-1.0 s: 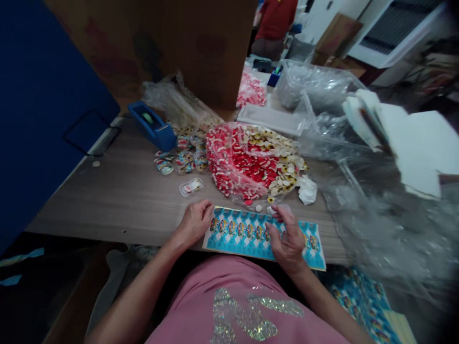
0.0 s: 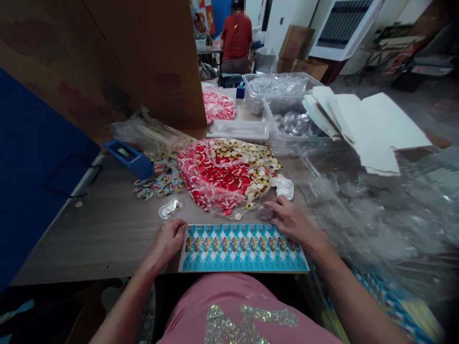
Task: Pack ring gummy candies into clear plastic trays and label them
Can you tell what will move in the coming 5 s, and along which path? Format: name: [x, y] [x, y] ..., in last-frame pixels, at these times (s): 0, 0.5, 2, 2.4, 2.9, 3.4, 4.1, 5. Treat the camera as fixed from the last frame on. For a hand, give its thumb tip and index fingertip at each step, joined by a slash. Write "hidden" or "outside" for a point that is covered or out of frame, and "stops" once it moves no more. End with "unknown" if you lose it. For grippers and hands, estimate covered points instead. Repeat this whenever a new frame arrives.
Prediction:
clear plastic tray: [265, 212] [267, 205] [245, 209] [263, 201] [244, 200] [218, 225] [225, 224] [222, 224]
clear plastic tray: [270, 212] [272, 206] [249, 209] [275, 202] [280, 207] stops
left hand: [186, 226]/[188, 231] [222, 221]/[212, 195] [259, 216]/[251, 199] [271, 208]/[264, 193] [262, 197]/[254, 191] [215, 212]/[215, 204] [224, 205]/[230, 202] [220, 209]/[225, 203]
right hand: [275, 217]/[262, 206] [272, 210]/[268, 206] [249, 228]/[258, 213] [278, 207]/[287, 204] [255, 214]/[254, 221] [262, 203]/[267, 204] [229, 208]/[226, 210] [227, 214]/[225, 216]

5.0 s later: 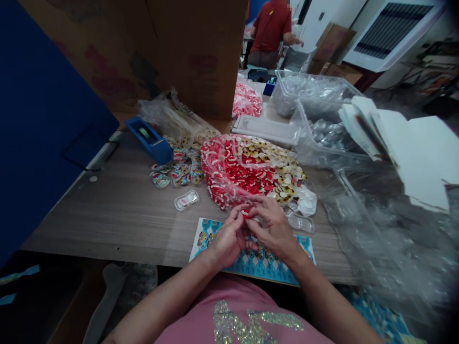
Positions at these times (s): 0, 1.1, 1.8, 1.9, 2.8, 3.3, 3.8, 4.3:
clear plastic tray: [245, 228] [247, 230] [244, 231] [247, 227] [252, 219] [253, 221] [256, 225] [276, 237]
red and white gummy: [245, 215] [246, 217] [245, 222] [248, 219] [254, 210] [253, 214] [258, 217] [279, 227]
yellow ring gummy: hidden hidden hidden hidden [250, 224] [253, 229] [265, 237] [277, 245]
left hand: [245, 213]/[249, 206] [253, 223]/[250, 212] [252, 224]/[249, 214] [255, 221]/[251, 212] [252, 204]/[250, 201] [261, 226]/[254, 202] [269, 226]/[257, 206] [290, 236]/[275, 214]
right hand: [250, 218]/[247, 220] [252, 222]/[249, 220] [294, 218]/[287, 218] [300, 216]/[291, 215] [253, 221]/[248, 221] [273, 194]/[269, 198] [263, 235]/[259, 233] [420, 268]/[402, 224]

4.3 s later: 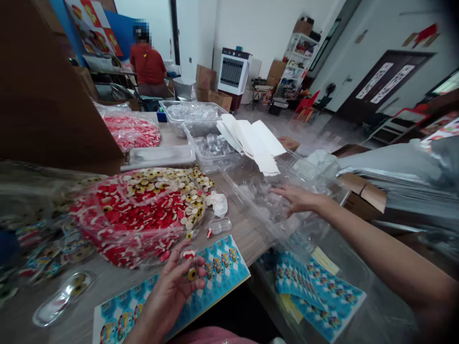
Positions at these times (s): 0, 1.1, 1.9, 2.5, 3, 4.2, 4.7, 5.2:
clear plastic tray: [190, 266] [171, 272] [158, 281] [162, 281] [150, 295] outside outside outside
red and white gummy: [189, 254] [170, 260] [158, 271] [158, 269] [148, 280] outside outside outside
yellow ring gummy: [192, 274] [173, 281] [154, 290] [158, 290] [146, 305] outside outside outside
yellow ring gummy: hidden hidden [162, 291] [165, 289] [154, 304] hidden hidden hidden
clear plastic lid: hidden [224, 188] [218, 210] [165, 276] [154, 288] outside outside outside
blue sticker label: [108, 333] [108, 333] [108, 333] [108, 333] [108, 333] [108, 333] outside outside
left hand: [196, 259]/[188, 240] [176, 263]/[174, 246] [152, 264]/[162, 255] [149, 263]/[158, 253] [141, 274]/[158, 259] outside outside/[51, 333] outside
right hand: [286, 214]/[270, 192] [237, 204]/[224, 206] [220, 209]/[211, 197] [165, 260]/[154, 251] [160, 256]/[146, 243] [114, 312]/[120, 306] outside outside

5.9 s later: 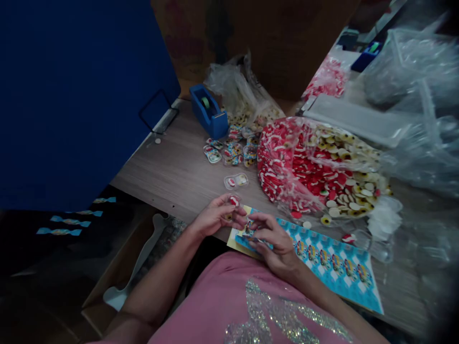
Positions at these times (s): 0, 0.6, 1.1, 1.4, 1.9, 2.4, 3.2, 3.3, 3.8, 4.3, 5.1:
clear plastic tray: [232, 210] [290, 212] [307, 218] [310, 217] [309, 219] [299, 221] [299, 233] [302, 234] [297, 226] [291, 222] [301, 233]
red and white gummy: [234, 202] [301, 213] [319, 222] hidden hidden hidden hidden hidden [304, 228] [293, 211] [298, 234]
yellow ring gummy: [253, 214] [282, 210] [301, 214] [306, 215] [303, 216] hidden hidden hidden hidden hidden hidden
clear plastic lid: [232, 209] [290, 211] [308, 217] [310, 217] [309, 219] [299, 221] [299, 233] [302, 234] [297, 226] [291, 221] [301, 233]
blue sticker label: [249, 228] [332, 193] [386, 219] [317, 230] [309, 227] [301, 226] [304, 234] [306, 235] [294, 226] [294, 225] [304, 229]
left hand: [237, 207]/[238, 203] [291, 219]/[283, 215] [311, 220]/[299, 217] [314, 222]/[307, 222] [313, 221]/[304, 224] [304, 223]/[295, 223] [298, 239]/[297, 245] [300, 241]/[300, 245] [300, 238]/[297, 233] [295, 223]/[287, 219] [287, 243]/[309, 241]
right hand: [257, 236]/[253, 239] [303, 208]/[313, 211] [385, 218]/[373, 213] [330, 227]/[320, 226] [320, 222]/[315, 226] [308, 221]/[316, 223] [308, 242]/[301, 239] [306, 246]/[301, 243] [299, 232]/[303, 239] [306, 230]/[306, 219] [312, 238]/[318, 233]

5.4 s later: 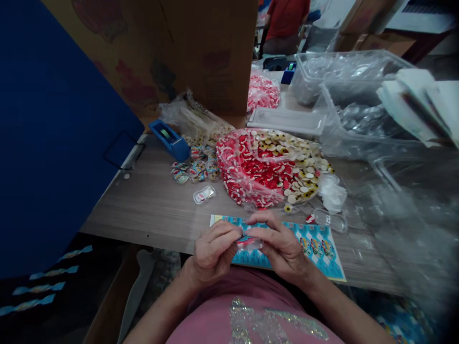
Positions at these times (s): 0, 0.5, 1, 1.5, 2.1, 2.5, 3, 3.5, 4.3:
clear plastic tray: [247, 242] [239, 232] [174, 198] [178, 194] stops
red and white gummy: [245, 245] [239, 230] hidden hidden hidden hidden hidden hidden hidden
clear plastic lid: [247, 242] [239, 232] [174, 198] [178, 194] stops
blue sticker label: [245, 237] [237, 235] [174, 196] [178, 194] stops
blue sticker label: [224, 240] [224, 240] [224, 240] [224, 240] [224, 240] [224, 240] [228, 238] [230, 239] [283, 206]
left hand: [235, 248]/[247, 240] [239, 238]/[245, 233] [180, 194]/[181, 192] [193, 201]/[193, 198] [215, 221]/[214, 227] [215, 220]/[216, 224] [213, 240]/[226, 236] [218, 243]/[225, 244] [201, 199]/[204, 197]
right hand: [257, 244]/[244, 235] [244, 236]/[238, 238] [252, 236]/[246, 237] [273, 227]/[265, 229] [228, 226]/[224, 228] [230, 223]/[226, 217] [239, 231]/[235, 233] [235, 241]/[232, 241] [273, 227]/[278, 218]

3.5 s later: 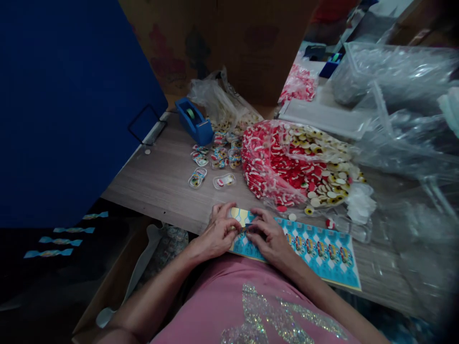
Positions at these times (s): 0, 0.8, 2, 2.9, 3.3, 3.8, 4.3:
clear tray pack with gummies: [224, 181] [225, 180] [292, 206] [296, 208] [288, 205] [279, 207] [282, 218]
blue sticker label: [245, 230] [318, 208] [357, 184] [299, 211] [290, 210] [278, 213] [280, 211]
left hand: [234, 232]/[241, 233] [221, 186]/[224, 184] [282, 212]/[279, 198] [296, 209]/[295, 202] [290, 207]/[288, 201] [279, 207]/[277, 202] [277, 225]/[272, 200]
right hand: [251, 233]/[249, 232] [305, 226]/[312, 219] [296, 208]/[312, 190] [305, 212]/[308, 219] [295, 209]/[296, 214] [284, 210]/[287, 208] [290, 220]/[282, 214]

